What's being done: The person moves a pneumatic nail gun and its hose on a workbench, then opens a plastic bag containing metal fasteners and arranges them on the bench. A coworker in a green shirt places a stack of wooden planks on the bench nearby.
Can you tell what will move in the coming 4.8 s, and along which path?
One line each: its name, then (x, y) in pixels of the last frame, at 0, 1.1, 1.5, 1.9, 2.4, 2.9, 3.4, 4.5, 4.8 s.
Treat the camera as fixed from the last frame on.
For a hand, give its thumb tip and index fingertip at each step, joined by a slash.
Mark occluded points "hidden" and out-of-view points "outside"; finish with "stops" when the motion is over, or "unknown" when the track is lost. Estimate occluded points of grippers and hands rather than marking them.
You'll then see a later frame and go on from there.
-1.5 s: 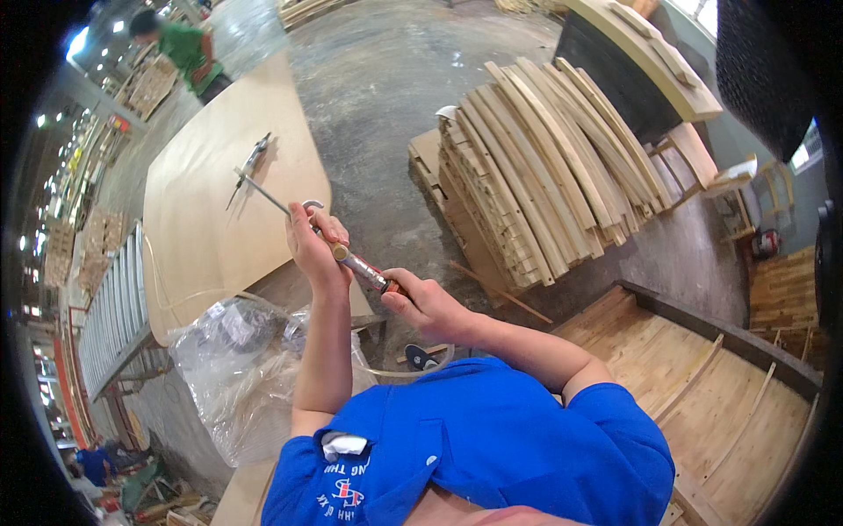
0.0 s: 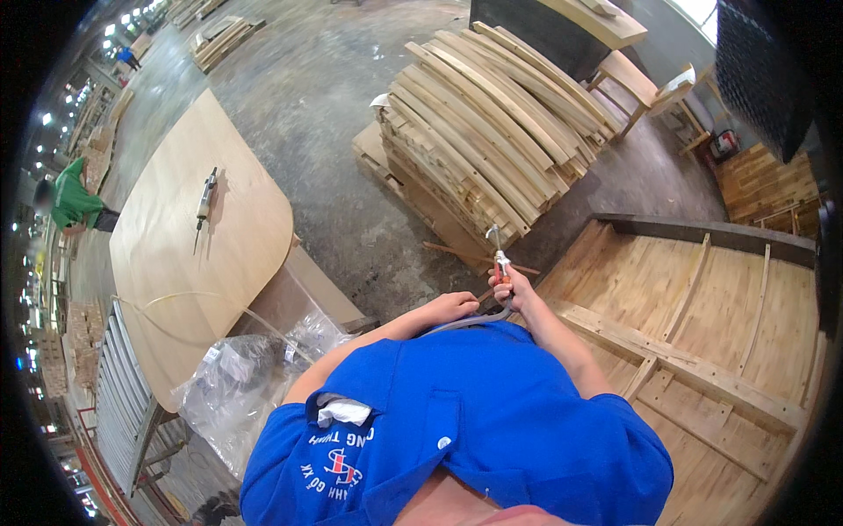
air blow gun with red trigger: (501, 260) (498, 287) (498, 257) (516, 239) (568, 214) (592, 181) (591, 164) (655, 170) (648, 158)
translucent air hose with orange coupler: (468, 322) (457, 321) (467, 327) (474, 319) (492, 304) (542, 260) (570, 240) (607, 219) (611, 212)
left hand: (478, 306)/(476, 305) (479, 305)/(475, 303) (476, 307)/(473, 304) (484, 308)/(479, 303) (497, 301)/(494, 294) (549, 248)/(540, 250) (586, 221)/(578, 230) (612, 212)/(611, 213) (630, 187)/(626, 184)
right hand: (507, 262)/(491, 270) (498, 281)/(491, 288) (507, 259)/(494, 268) (520, 242)/(508, 247) (565, 217)/(555, 219) (593, 188)/(583, 187) (596, 170)/(588, 170) (660, 172)/(654, 179) (656, 163)/(651, 170)

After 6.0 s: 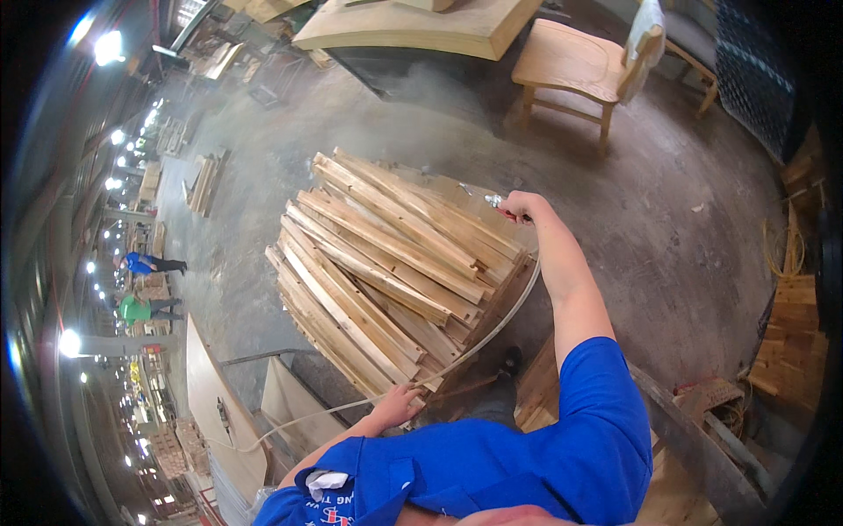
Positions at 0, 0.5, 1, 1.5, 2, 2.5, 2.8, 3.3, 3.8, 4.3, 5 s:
air blow gun with red trigger: (495, 201) (414, 212) (370, 262) (490, 412) (439, 436) (486, 428) (498, 417) (469, 431) (421, 441) (337, 389) (359, 426)
translucent air hose with orange coupler: (428, 381) (398, 394) (357, 408) (327, 408) (300, 424) (310, 422) (325, 436) (351, 436) (305, 405) (276, 402) (283, 387)
left hand: (420, 406)/(423, 389) (412, 395)/(406, 371) (411, 400)/(403, 376) (393, 390)/(382, 367) (402, 397)/(390, 364) (381, 425)/(380, 404) (358, 442)/(359, 427) (377, 447)/(377, 436) (365, 460)/(366, 453) (340, 454)/(343, 448) (334, 442)/(337, 435)
right hand: (501, 212)/(510, 218) (424, 209)/(442, 217) (382, 261)/(392, 268) (492, 418)/(486, 418) (443, 446)/(442, 441) (489, 434)/(484, 432) (500, 421)/(495, 419) (471, 436)/(478, 442) (422, 436)/(416, 443) (341, 390)/(342, 397) (364, 432)/(371, 433)

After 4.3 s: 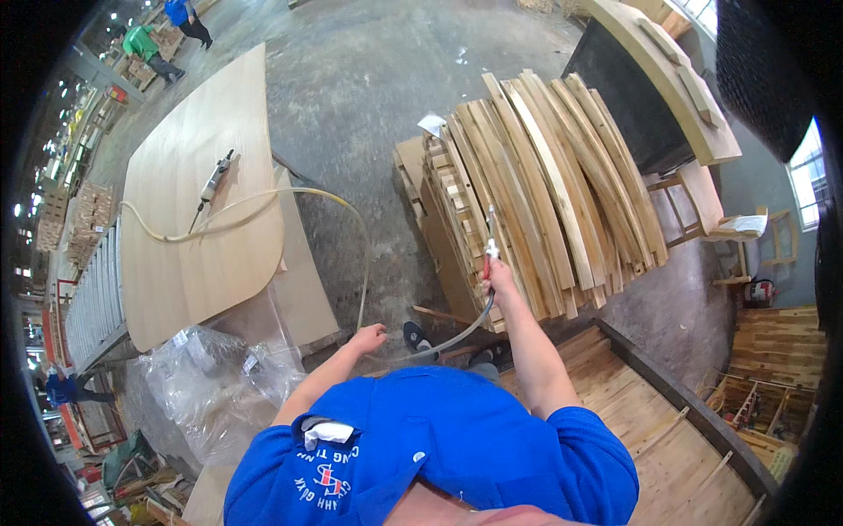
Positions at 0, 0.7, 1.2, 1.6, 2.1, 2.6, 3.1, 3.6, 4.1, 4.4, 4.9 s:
air blow gun with red trigger: (491, 251) (479, 307) (490, 214) (582, 224) (632, 336) (671, 256) (602, 134) (666, 206) (686, 268) (676, 248) (668, 182)
translucent air hose with orange coupler: (353, 213) (371, 202) (348, 230) (398, 217) (461, 238) (489, 307) (463, 222) (486, 248) (556, 275) (590, 286) (603, 274)
left hand: (389, 334)/(388, 326) (392, 313)/(392, 305) (376, 321)/(377, 314) (383, 321)/(383, 315) (422, 328)/(420, 322) (488, 317)/(490, 307) (454, 368)/(448, 357) (461, 329)/(460, 322) (551, 285)/(543, 280) (577, 293)/(572, 281) (589, 276)/(587, 272)
right hand: (496, 255)/(489, 263) (489, 317)/(494, 322) (492, 225)/(500, 229) (593, 229)/(592, 237) (632, 345)/(626, 347) (674, 258)/(668, 263) (603, 140)/(606, 155) (672, 212)/(667, 220) (681, 281)/(685, 281) (677, 258)/(677, 256) (670, 197)/(669, 197)

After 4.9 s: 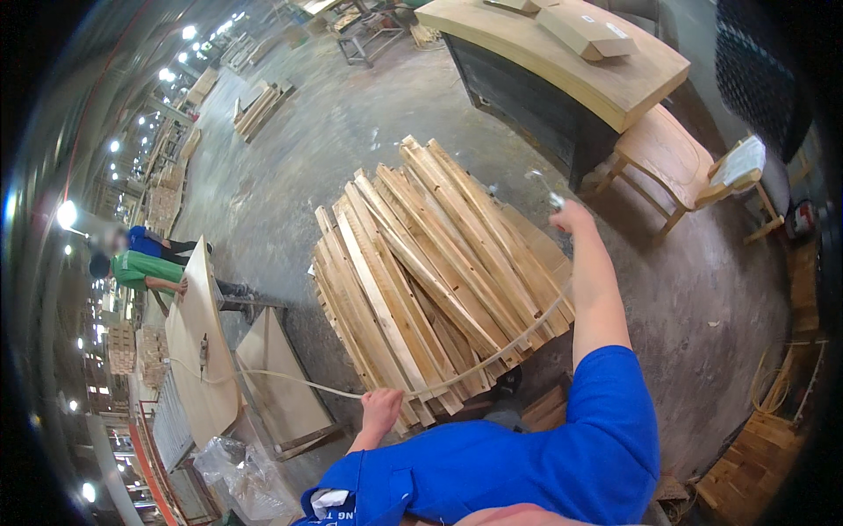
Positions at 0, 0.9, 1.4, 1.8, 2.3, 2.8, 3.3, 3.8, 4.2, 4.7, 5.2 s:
air blow gun with red trigger: (557, 203) (569, 198) (614, 201) (687, 180) (716, 238) (746, 206) (661, 47) (633, 31) (693, 73) (586, 96) (541, 128)
translucent air hose with orange coupler: (402, 396) (405, 402) (416, 428) (447, 406) (483, 388) (505, 362) (496, 369) (485, 373) (496, 371) (492, 385) (481, 380)
left hand: (401, 395)/(403, 390) (394, 408)/(400, 398) (400, 427)/(407, 419) (437, 394)/(441, 382) (468, 392)/(466, 379) (490, 378)/(497, 365) (482, 383)/(488, 368) (470, 395)/(473, 380) (478, 390)/(484, 376) (473, 404)/(476, 390) (442, 421)/(443, 406)
right hand: (564, 224)/(569, 222) (558, 211)/(567, 219) (601, 215)/(603, 216) (684, 208)/(687, 201) (704, 241)/(702, 245) (736, 209)/(739, 212) (656, 69)/(661, 76) (617, 56)/(622, 63) (681, 86)/(682, 91) (586, 120)/(590, 119) (540, 145)/(544, 149)

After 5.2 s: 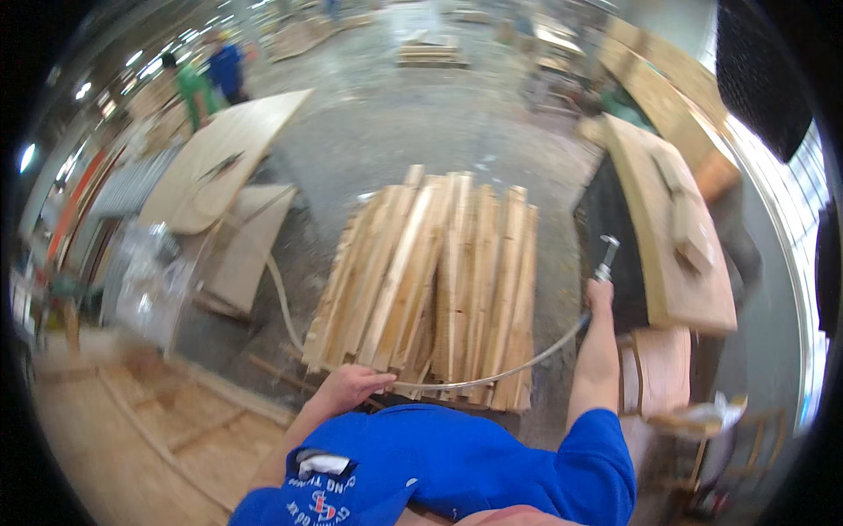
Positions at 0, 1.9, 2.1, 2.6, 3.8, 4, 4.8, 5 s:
air blow gun with red trigger: (603, 271) (277, 361) (272, 335) (230, 291) (195, 307) (191, 317) (137, 321) (132, 332)
translucent air hose with orange coupler: (421, 387) (222, 257) (232, 241) (219, 236) (205, 191) (196, 185) (134, 215) (122, 224)
left hand: (377, 388)/(391, 378) (272, 360)/(266, 351) (265, 339)/(257, 331) (237, 295)/(235, 292) (193, 304)/(201, 306) (183, 311)/(192, 312) (142, 313)/(157, 315) (135, 321)/(148, 322)
right hand: (592, 280)/(592, 285) (333, 321)/(332, 317) (333, 329)/(330, 325) (318, 337)/(311, 317) (216, 327)/(214, 315) (213, 329)/(210, 319) (147, 322)/(147, 317) (140, 327)/(140, 323)

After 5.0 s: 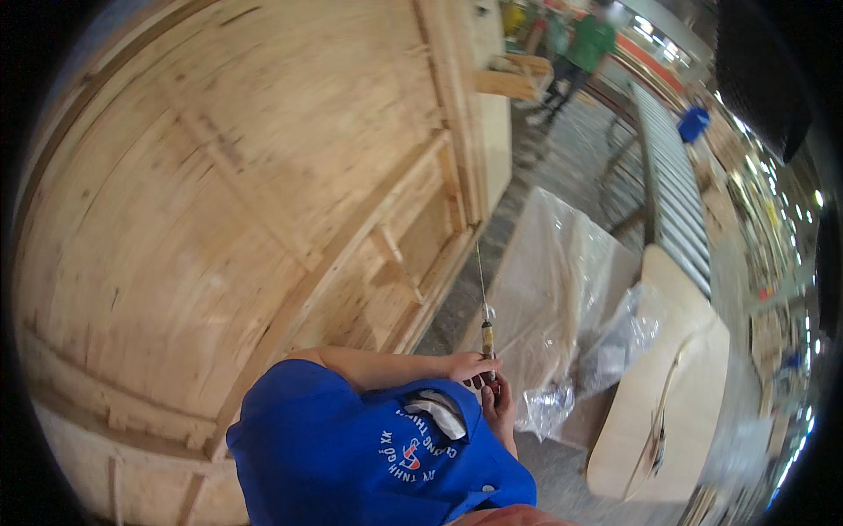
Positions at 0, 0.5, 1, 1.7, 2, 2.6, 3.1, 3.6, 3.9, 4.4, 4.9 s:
air blow gun with red trigger: (487, 339) (469, 332) (489, 294) (500, 48) (509, 64) hidden hidden hidden hidden hidden hidden
translucent air hose with orange coupler: (661, 408) (669, 423) (675, 388) (671, 359) (673, 378) (663, 468) (650, 522) (665, 502) (673, 494) (683, 479) (679, 452)
silver pneumatic screwdriver: (659, 450) (659, 450) (659, 450) (659, 450) (659, 450) (659, 450) (659, 450) (646, 449) (641, 457) (651, 469) (662, 483)
left hand: (501, 365)/(495, 381) (487, 351)/(489, 358) (503, 311)/(502, 318) (501, 52)/(487, 52) (513, 120)/(508, 111) (618, 382)/(620, 378) (648, 469)/(648, 464) (652, 436)/(656, 443) (637, 448)/(642, 447) (641, 467)/(648, 457) (652, 480)/(660, 470)
right hand: (487, 389)/(496, 373) (485, 374)/(487, 355) (503, 333)/(503, 323) (515, 338)/(525, 327) (512, 349)/(518, 344) (609, 470)/(607, 464) outside outside (635, 514)/(633, 512) (653, 494)/(652, 491) (636, 519)/(631, 517)

